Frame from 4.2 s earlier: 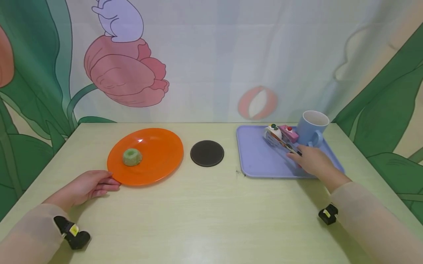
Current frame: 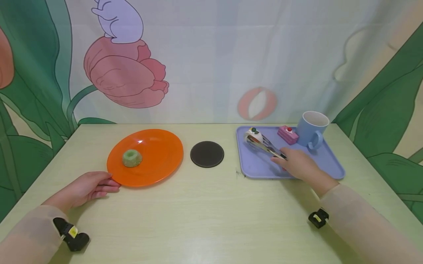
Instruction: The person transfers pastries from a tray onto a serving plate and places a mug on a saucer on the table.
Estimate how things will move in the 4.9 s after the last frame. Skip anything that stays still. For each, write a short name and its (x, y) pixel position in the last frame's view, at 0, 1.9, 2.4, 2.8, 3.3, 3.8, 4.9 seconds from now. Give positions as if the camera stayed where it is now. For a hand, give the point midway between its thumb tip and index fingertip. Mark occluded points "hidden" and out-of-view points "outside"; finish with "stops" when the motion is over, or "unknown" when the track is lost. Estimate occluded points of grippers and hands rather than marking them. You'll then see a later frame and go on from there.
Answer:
metal tongs: (267, 147) (258, 147) (256, 146) (255, 146) (254, 146) (251, 146) (246, 146)
white cake slice with green topping: (254, 136) (245, 136) (244, 135) (243, 135) (242, 135) (239, 136) (234, 135)
right hand: (271, 158) (264, 158) (262, 158) (261, 158) (260, 157) (258, 157) (253, 156)

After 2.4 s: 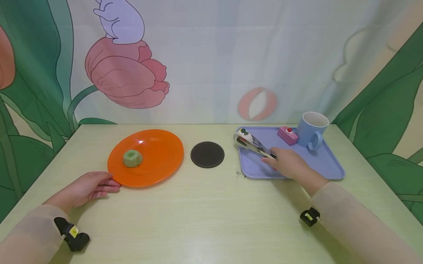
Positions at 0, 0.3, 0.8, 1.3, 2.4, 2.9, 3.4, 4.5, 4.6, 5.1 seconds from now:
metal tongs: (256, 147) (255, 147) (254, 146) (252, 146) (246, 146) (244, 147) (239, 147) (234, 146) stops
white cake slice with green topping: (244, 136) (243, 136) (242, 135) (240, 136) (234, 136) (232, 137) (227, 137) (222, 137) stops
right hand: (262, 158) (262, 158) (260, 157) (258, 157) (253, 156) (250, 155) (247, 153) (242, 153) stops

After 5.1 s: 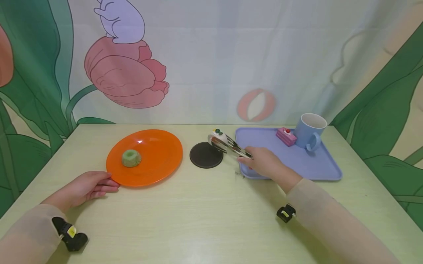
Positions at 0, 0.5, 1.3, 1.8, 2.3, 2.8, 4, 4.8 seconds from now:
metal tongs: (231, 147) (228, 147) (223, 147) (221, 148) (217, 149) (213, 149) (204, 150) (199, 150)
white cake slice with green topping: (219, 137) (216, 137) (212, 138) (209, 139) (205, 139) (202, 140) (192, 141) (187, 141)
right hand: (239, 155) (236, 156) (233, 154) (230, 154) (227, 155) (223, 154) (215, 155) (211, 157)

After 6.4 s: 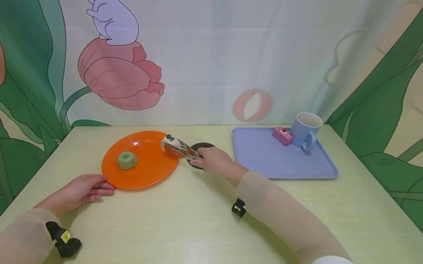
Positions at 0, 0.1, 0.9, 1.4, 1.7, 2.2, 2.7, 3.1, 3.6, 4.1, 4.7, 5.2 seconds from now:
metal tongs: (182, 150) (181, 149) (176, 150) (172, 150) (170, 149) (166, 149) (165, 150) (162, 148) (161, 148) (159, 148) stops
white cake slice with green topping: (171, 142) (169, 141) (165, 143) (161, 143) (158, 142) (155, 143) (153, 143) (151, 142) (149, 141) stops
right hand: (196, 159) (195, 159) (191, 159) (188, 159) (186, 158) (182, 158) (180, 157) (177, 157) (176, 156) stops

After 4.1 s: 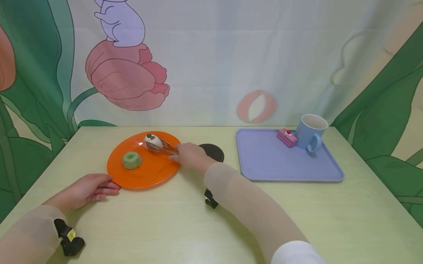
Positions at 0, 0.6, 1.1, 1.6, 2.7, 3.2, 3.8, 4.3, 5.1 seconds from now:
metal tongs: (163, 148) (162, 147) (162, 148) (163, 148) (169, 151) (171, 152) (178, 153) (185, 153) (194, 155)
right hand: (178, 156) (177, 155) (177, 157) (178, 157) (183, 160) (187, 161) (192, 161) (198, 162) (207, 163)

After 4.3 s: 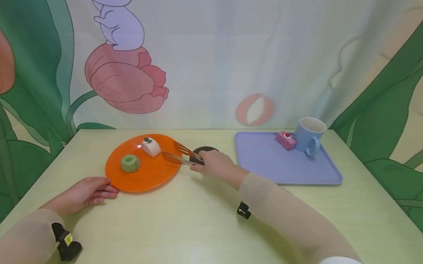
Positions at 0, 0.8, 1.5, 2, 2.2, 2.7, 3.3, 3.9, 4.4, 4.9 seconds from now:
metal tongs: (184, 155) (193, 157) (202, 156) (210, 155) (212, 155) (219, 153) (233, 153) (246, 153) (256, 153) (264, 153)
right hand: (197, 164) (205, 166) (213, 162) (220, 162) (221, 161) (228, 162) (240, 161) (252, 164) (262, 165) (269, 164)

